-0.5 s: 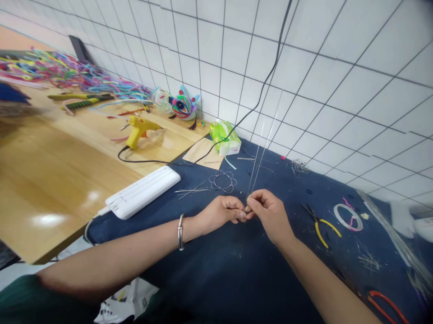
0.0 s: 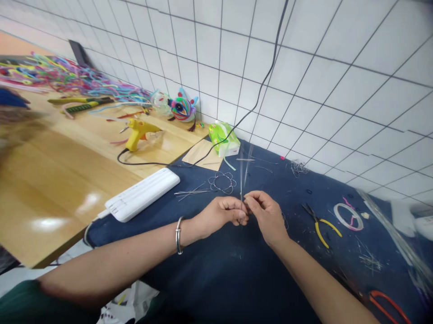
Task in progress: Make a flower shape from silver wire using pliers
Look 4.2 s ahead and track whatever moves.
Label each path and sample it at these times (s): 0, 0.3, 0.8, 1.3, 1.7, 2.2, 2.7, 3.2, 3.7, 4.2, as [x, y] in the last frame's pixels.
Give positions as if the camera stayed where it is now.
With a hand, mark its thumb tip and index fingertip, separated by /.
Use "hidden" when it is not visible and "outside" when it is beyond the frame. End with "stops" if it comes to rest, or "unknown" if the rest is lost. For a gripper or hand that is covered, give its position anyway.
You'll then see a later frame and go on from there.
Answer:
bundle of long silver wires: [244, 169] [217, 172] [216, 165] [214, 159] [216, 161] [218, 168] [226, 171] [238, 202] [275, 177] [272, 166]
left hand: [246, 212]/[247, 215] [238, 202]/[239, 203] [240, 202]/[238, 205] [240, 204]/[238, 208] [240, 205]/[239, 209] [237, 199]/[237, 205] [241, 203]/[239, 207] [243, 211]/[243, 213] [242, 214]/[243, 218] [245, 217]/[246, 217]
right hand: [250, 200]/[247, 201] [244, 209]/[241, 207] [246, 209]/[243, 214] [245, 210]/[244, 217] [245, 210]/[244, 218] [245, 210]/[241, 214] [247, 212]/[242, 217] [238, 217]/[237, 222] [246, 215]/[241, 205] [247, 207]/[244, 209]

